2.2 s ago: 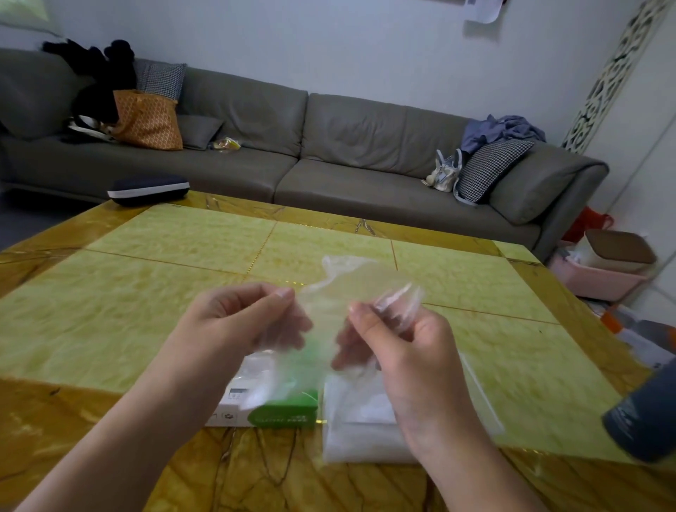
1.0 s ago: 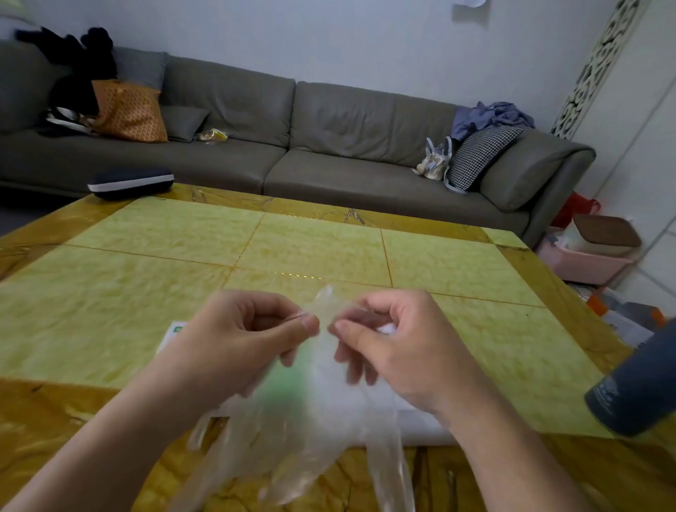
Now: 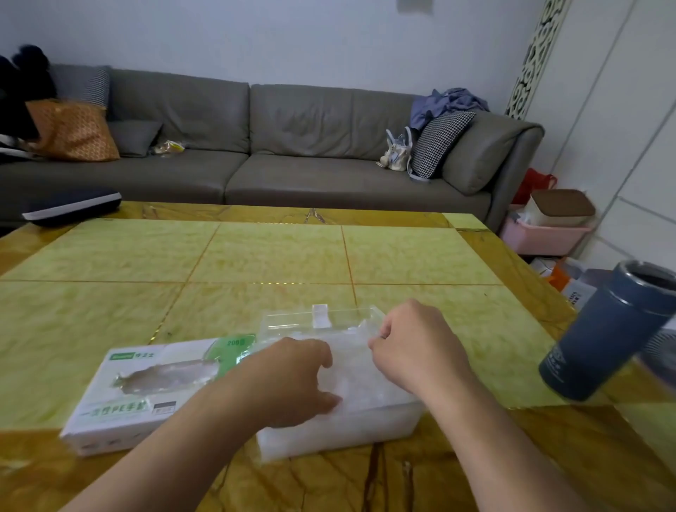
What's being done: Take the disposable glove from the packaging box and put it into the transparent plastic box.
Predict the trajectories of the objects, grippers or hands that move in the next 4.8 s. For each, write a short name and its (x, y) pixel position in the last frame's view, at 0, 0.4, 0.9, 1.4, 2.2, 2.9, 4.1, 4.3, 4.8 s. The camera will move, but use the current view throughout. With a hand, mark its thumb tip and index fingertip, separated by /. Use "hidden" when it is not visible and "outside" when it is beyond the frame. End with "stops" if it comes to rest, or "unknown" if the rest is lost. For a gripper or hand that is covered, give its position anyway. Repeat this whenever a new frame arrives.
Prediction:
clear disposable plastic glove: (351, 369) (365, 383) (340, 401) (339, 393) (343, 391) (337, 389) hidden hidden hidden
left hand: (341, 397)/(335, 361) (335, 427)/(339, 392) (341, 424)/(341, 390) (331, 403)/(318, 387) (332, 356)/(329, 370) (295, 393)/(306, 362) (200, 339)/(207, 352) (165, 374)/(152, 404) (171, 371)/(146, 392)
right hand: (385, 342)/(396, 352) (410, 340)/(404, 338) (354, 378)/(359, 386) (361, 408)/(355, 378) (359, 408)/(358, 393) (347, 405)/(367, 400) (362, 345)/(355, 355) (317, 339)/(294, 314) (208, 423)/(193, 397)

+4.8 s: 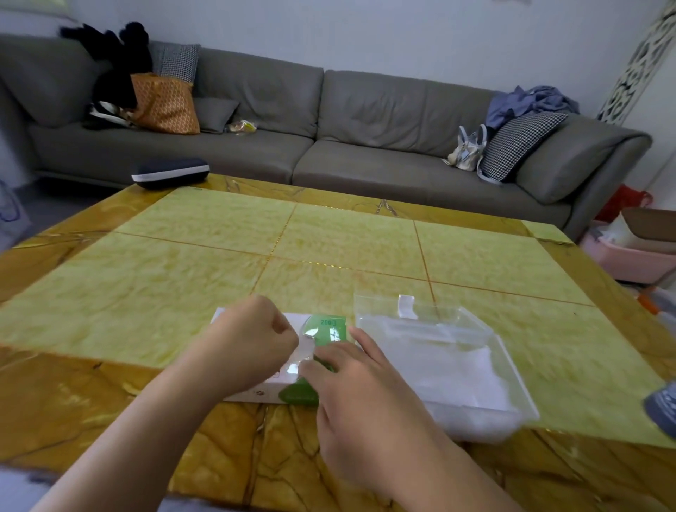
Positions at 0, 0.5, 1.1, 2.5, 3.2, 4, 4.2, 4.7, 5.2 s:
clear disposable plastic glove: hidden (292, 341) (284, 293) (398, 335) (447, 348) (455, 373) (463, 375) (426, 384) (423, 385)
left hand: (283, 337)/(268, 352) (286, 314)/(286, 328) (239, 240)/(250, 271) (337, 300)/(343, 303) (428, 335)/(442, 340) (413, 398)/(430, 348) (430, 404)/(437, 358) (422, 393)/(437, 365) (396, 386)/(405, 368)
right hand: (321, 392)/(302, 366) (333, 404)/(308, 368) (326, 395)/(300, 356) (456, 284)/(453, 299) (479, 330)/(483, 342) (516, 355)/(517, 360) (514, 331)/(531, 344) (464, 375)/(451, 375) (448, 397)/(436, 386)

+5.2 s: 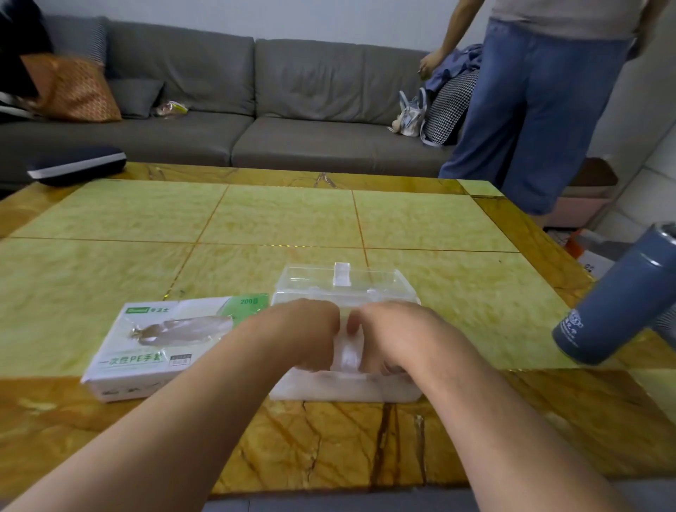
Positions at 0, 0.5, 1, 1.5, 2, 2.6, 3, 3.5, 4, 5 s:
clear disposable plastic glove: hidden hidden hidden hidden (210, 333) (177, 318) (221, 239) (286, 317) (295, 356) (224, 292)
left hand: (318, 353)/(330, 335) (316, 334)/(327, 333) (311, 338)/(307, 357) (180, 305)/(182, 321) (194, 322)/(170, 347) (146, 273)/(145, 283) (153, 222)/(164, 234) (250, 284)/(250, 267) (283, 283)/(300, 289) (175, 217)/(187, 231)
right hand: (371, 356)/(362, 348) (374, 365)/(369, 349) (369, 349)/(361, 336) (343, 292)/(330, 296) (231, 357)/(227, 345) (247, 372)/(227, 348) (260, 327)/(233, 302) (336, 270)/(317, 226) (306, 277)/(295, 245) (311, 358)/(307, 345)

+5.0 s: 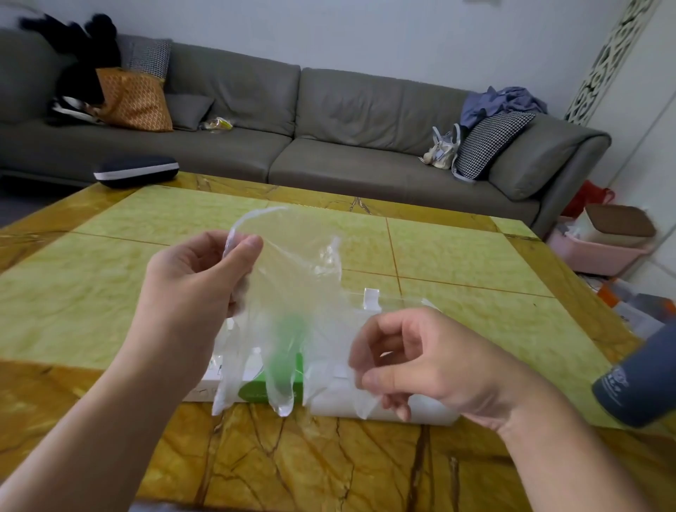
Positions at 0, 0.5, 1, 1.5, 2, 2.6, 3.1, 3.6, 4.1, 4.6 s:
clear disposable plastic glove: (287, 311) (352, 378) (375, 356) (410, 352) (412, 359) (412, 358) (390, 368) (385, 376) (379, 371) hidden
left hand: (254, 238)/(260, 251) (352, 308)/(343, 320) (298, 272)/(293, 248) (396, 360)/(387, 350) (390, 378)/(394, 353) (382, 377)/(393, 365) (382, 378)/(399, 363) (339, 373)/(393, 325) (329, 364)/(376, 352) (241, 314)/(244, 323)
right hand: (364, 386)/(360, 373) (357, 318)/(356, 292) (431, 305)/(435, 316) (452, 338)/(456, 348) (468, 360)/(459, 353) (455, 321)/(447, 303) (417, 378)/(419, 371) (413, 393)/(405, 378) (408, 391)/(416, 383) (428, 336)/(408, 337)

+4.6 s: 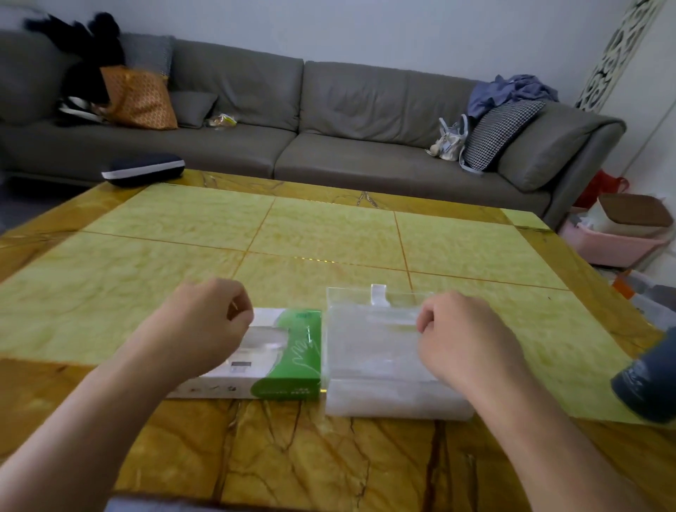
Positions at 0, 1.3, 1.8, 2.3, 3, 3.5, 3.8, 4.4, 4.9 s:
clear disposable plastic glove: hidden hidden hidden (258, 306) (317, 276) (353, 327) (338, 341) (399, 331) (415, 351)
left hand: (251, 311)/(255, 320) (249, 308)/(251, 321) (272, 324)/(236, 341) (256, 258)/(249, 270) (286, 254)/(286, 268) (342, 289)/(337, 277) (336, 289)/(334, 295) (368, 294)/(388, 281) (392, 382)/(395, 334)
right hand: (441, 330)/(421, 332) (276, 397)/(272, 368) (283, 407)/(275, 367) (293, 408)/(281, 369) (348, 266)/(360, 258) (385, 302)/(391, 228) (389, 291)/(378, 296) (453, 304)/(452, 325) (446, 320)/(466, 336)

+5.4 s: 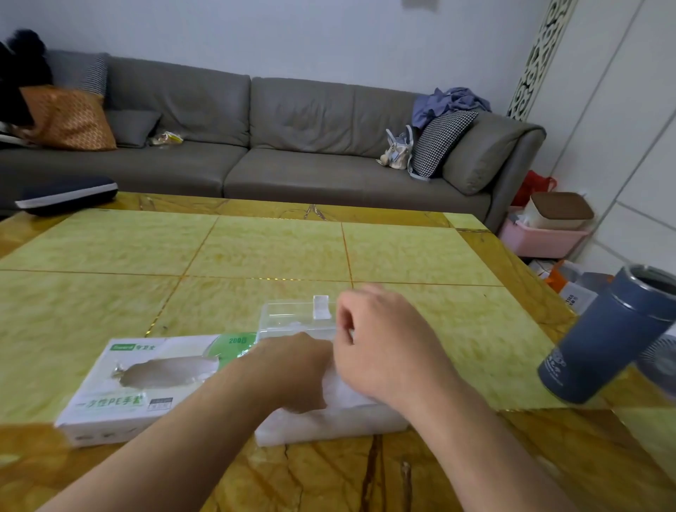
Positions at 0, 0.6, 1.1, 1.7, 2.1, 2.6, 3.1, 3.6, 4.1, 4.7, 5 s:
clear disposable plastic glove: hidden hidden hidden hidden hidden hidden (144, 300) (246, 330) (247, 365) (273, 358) (294, 357)
left hand: (322, 393)/(322, 375) (312, 403)/(330, 366) (298, 390)/(303, 389) (182, 348)/(173, 371) (174, 388)/(179, 406) (189, 344)/(175, 334) (132, 288)/(141, 305) (243, 369)/(231, 326) (219, 337)/(215, 291) (223, 325)/(233, 340) (233, 341)/(243, 332)
right hand: (351, 329)/(349, 332) (349, 410)/(344, 380) (351, 400)/(356, 380) (321, 334)/(310, 322) (212, 421)/(205, 382) (212, 423)/(200, 383) (208, 405)/(197, 368) (280, 319)/(279, 310) (295, 316)/(289, 297) (331, 304)/(331, 284) (336, 304)/(338, 288)

